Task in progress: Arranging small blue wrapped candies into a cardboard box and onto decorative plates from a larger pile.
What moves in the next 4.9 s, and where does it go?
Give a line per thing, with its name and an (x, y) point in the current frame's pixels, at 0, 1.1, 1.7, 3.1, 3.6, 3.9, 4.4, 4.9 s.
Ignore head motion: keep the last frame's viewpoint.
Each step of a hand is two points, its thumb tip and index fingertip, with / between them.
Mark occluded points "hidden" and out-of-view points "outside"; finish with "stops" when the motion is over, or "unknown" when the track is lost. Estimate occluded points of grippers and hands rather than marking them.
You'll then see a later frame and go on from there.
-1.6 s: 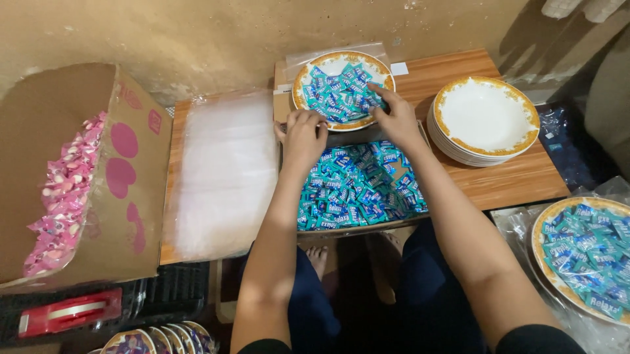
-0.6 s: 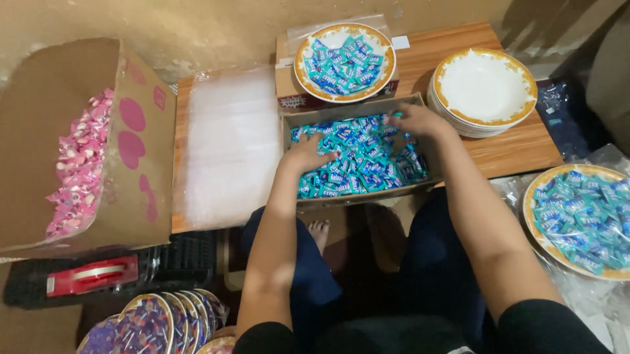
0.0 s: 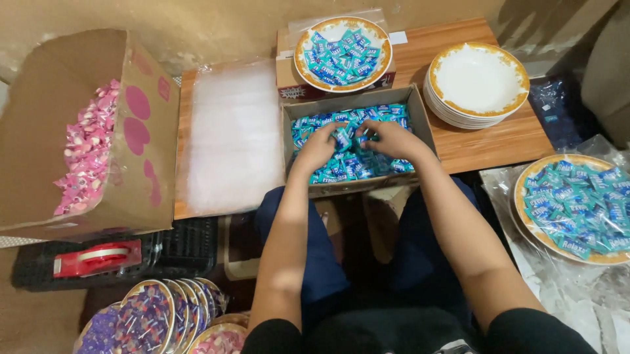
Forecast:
blue wrapped candy: hidden hidden hidden hidden (342, 138) (337, 123) (331, 112) (307, 82)
blue wrapped candy: hidden hidden hidden hidden (354, 133) (351, 121) (354, 110) (357, 106)
left hand: (331, 140)/(347, 125) (327, 143)/(321, 137) (320, 171)/(321, 168) (317, 102)/(327, 102) (339, 148)/(342, 139) (334, 129)/(339, 119) (332, 118)/(334, 102) (309, 87)/(310, 82)
right hand: (364, 145)/(362, 136) (364, 121)/(364, 109) (366, 118)/(365, 107) (373, 95)/(370, 94) (353, 144)/(351, 132) (356, 128)/(356, 124) (360, 113)/(361, 108) (364, 110)/(362, 105)

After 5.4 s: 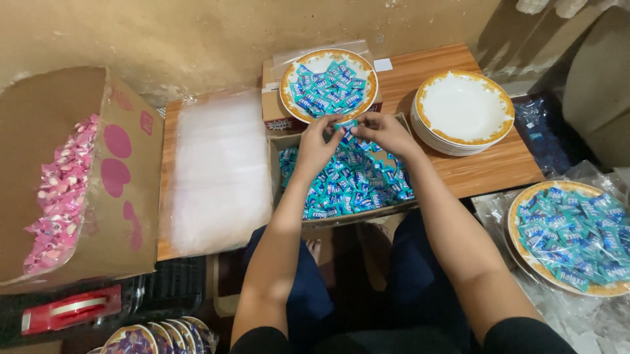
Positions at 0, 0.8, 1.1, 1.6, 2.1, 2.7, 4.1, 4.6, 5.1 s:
blue wrapped candy: (346, 125) (337, 106) hidden hidden hidden hidden hidden hidden hidden
left hand: (343, 130)/(342, 119) (326, 116)/(326, 105) (321, 102)/(320, 94) (337, 113)/(329, 117) (315, 125)/(317, 111) (352, 216)/(345, 189) (310, 130)/(307, 112) (311, 116)/(311, 108) (308, 120)/(319, 116)
right hand: (355, 133)/(353, 126) (342, 106)/(341, 107) (347, 91)/(348, 86) (340, 96)/(336, 91) (358, 115)/(353, 105) (369, 213)/(378, 184) (359, 113)/(360, 105) (361, 108)/(362, 98) (354, 107)/(347, 103)

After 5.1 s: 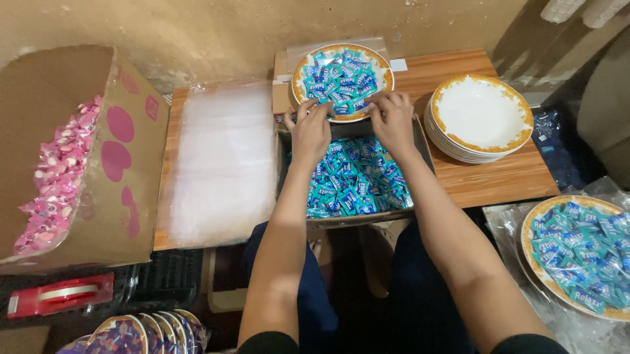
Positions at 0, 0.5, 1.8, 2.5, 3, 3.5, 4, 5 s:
blue wrapped candy: hidden hidden hidden hidden (347, 169) (336, 140) (328, 95) hidden
blue wrapped candy: hidden hidden hidden hidden (367, 168) (369, 140) (375, 96) hidden
left hand: (322, 116)/(334, 112) (336, 119)/(342, 111) (322, 106)/(324, 105) (354, 198)/(345, 163) (341, 173)/(346, 162) (336, 142)/(333, 145) (331, 109)/(341, 95) (326, 116)/(327, 112)
right hand: (371, 105)/(364, 101) (364, 101)/(366, 102) (364, 91)/(366, 88) (365, 193)/(368, 159) (374, 173)/(366, 165) (370, 147)/(370, 134) (379, 105)/(375, 93) (379, 130)/(380, 123)

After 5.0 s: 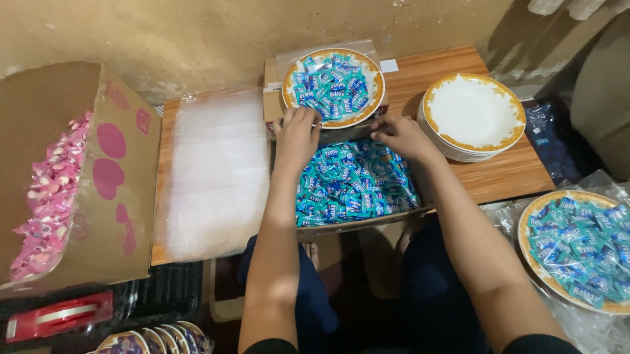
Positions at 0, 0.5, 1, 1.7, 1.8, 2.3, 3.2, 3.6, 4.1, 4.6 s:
blue wrapped candy: hidden hidden hidden hidden hidden hidden (324, 156) (323, 128) hidden hidden
left hand: (318, 127)/(319, 123) (328, 127)/(325, 118) (327, 122)/(329, 117) (304, 149)/(304, 157) (301, 167)/(308, 166) (311, 183)/(314, 181) (320, 157)/(324, 148) (315, 126)/(320, 119) (300, 181)/(299, 177) (304, 167)/(312, 159)
right hand: (373, 137)/(373, 130) (370, 149)/(369, 142) (369, 171)/(360, 161) (369, 183)/(362, 166) (368, 190)/(366, 178) (360, 177)/(356, 166) (377, 112)/(378, 103) (372, 115)/(370, 111) (368, 120)/(368, 116) (366, 168)/(361, 156)

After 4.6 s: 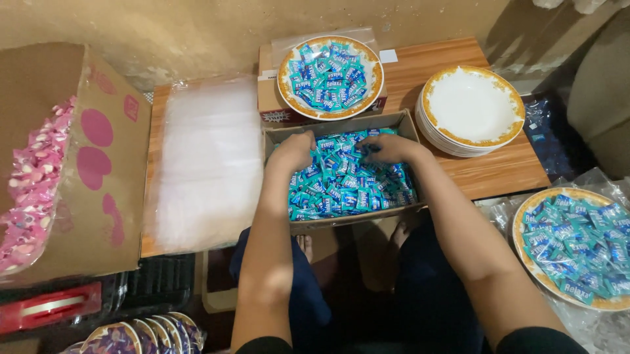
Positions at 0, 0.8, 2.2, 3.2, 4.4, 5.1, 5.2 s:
left hand: (302, 159)/(311, 151) (285, 120)/(295, 114) (309, 168)/(317, 162) (314, 144)/(316, 139) (302, 157)/(304, 152) (316, 106)/(320, 98) (317, 109)/(324, 104)
right hand: (366, 161)/(360, 149) (363, 173)/(360, 153) (374, 170)/(372, 156) (367, 116)/(369, 104) (371, 110)/(372, 91) (371, 111)/(370, 100) (371, 112)/(369, 102)

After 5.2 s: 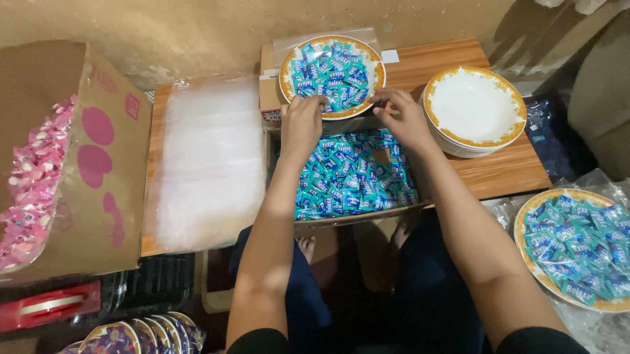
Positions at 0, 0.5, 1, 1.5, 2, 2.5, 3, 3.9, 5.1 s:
left hand: (320, 108)/(328, 103) (321, 114)/(323, 109) (333, 114)/(334, 107) (339, 105)/(341, 105) (343, 111)/(334, 107) (329, 101)/(325, 101) (318, 167)/(307, 152) (318, 157)/(333, 153) (313, 136)/(311, 124)
right hand: (374, 111)/(372, 101) (374, 111)/(372, 100) (373, 111)/(372, 99) (373, 111)/(371, 98) (355, 109)/(353, 104) (355, 99)/(353, 97) (377, 162)/(380, 151) (368, 153)/(364, 151) (381, 132)/(388, 126)

